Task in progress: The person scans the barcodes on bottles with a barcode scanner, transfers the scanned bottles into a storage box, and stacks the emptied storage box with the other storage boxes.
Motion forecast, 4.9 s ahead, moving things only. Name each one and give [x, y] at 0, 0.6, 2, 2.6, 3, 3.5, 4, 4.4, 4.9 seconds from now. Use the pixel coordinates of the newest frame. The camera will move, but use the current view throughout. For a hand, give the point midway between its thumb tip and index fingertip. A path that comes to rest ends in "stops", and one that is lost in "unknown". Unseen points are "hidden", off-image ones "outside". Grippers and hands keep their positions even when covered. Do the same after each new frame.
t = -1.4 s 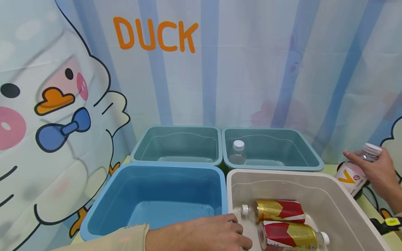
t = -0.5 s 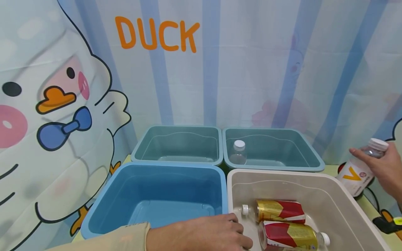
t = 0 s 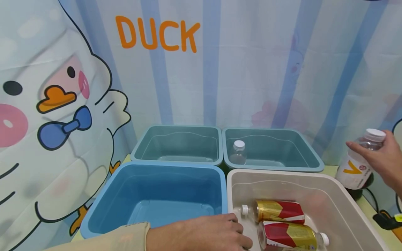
clear bottle with white label and orange V: [359, 160] [346, 148] [289, 143] [266, 147] [263, 151] [260, 155] stops
right hand: [347, 137] [329, 127] [263, 132] [247, 144] [246, 149] [244, 145] [245, 144] [247, 145] [250, 147]

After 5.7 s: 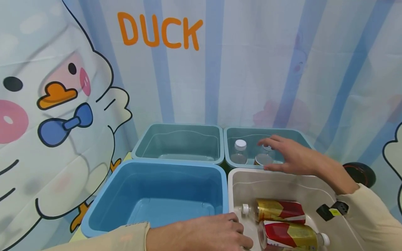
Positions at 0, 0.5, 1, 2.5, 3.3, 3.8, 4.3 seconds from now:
right hand: [255, 155] [259, 170] [270, 188] [289, 217] [290, 225] [285, 227] [282, 230]

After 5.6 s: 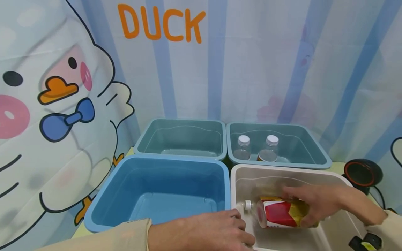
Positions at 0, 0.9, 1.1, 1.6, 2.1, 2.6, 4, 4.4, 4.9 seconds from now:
bottle with red and gold label: [291, 213] [291, 187] [291, 187] [293, 178] [295, 176] [296, 180] [309, 171] [321, 158] [339, 147]
right hand: [284, 207] [286, 178] [287, 176] [290, 166] [291, 162] [291, 167] [295, 151] [304, 139] [320, 126]

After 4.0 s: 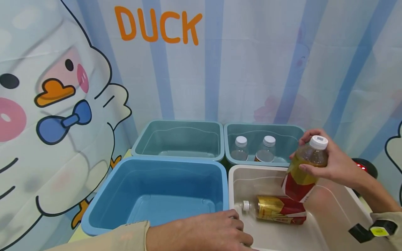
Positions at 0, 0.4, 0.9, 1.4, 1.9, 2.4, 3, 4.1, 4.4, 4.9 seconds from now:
bottle with red and gold label: [305, 170] [317, 158] [334, 147] [348, 138] [361, 138] [366, 144] [361, 154] [352, 161] [352, 157] [354, 147]
right hand: [291, 151] [300, 139] [315, 127] [330, 118] [344, 116] [352, 121] [347, 132] [336, 141] [336, 137] [335, 127]

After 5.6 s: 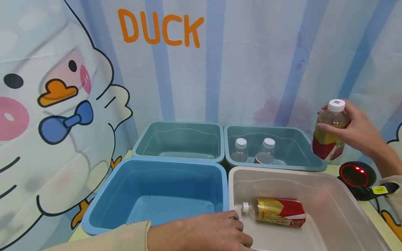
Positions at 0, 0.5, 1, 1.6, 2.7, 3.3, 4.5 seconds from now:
bottle with red and gold label: [330, 132] [292, 122] [263, 119] [230, 121] [194, 133] [194, 135] hidden
right hand: [311, 117] [271, 113] [242, 115] [213, 123] [176, 140] [177, 142] [187, 140]

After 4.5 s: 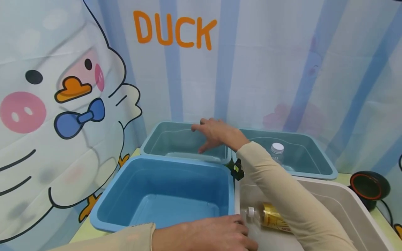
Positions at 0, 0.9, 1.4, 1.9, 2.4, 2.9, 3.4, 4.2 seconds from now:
right hand: [195, 141] [223, 137] [243, 141] [254, 149] [257, 168] [253, 192] [254, 208] [258, 215]

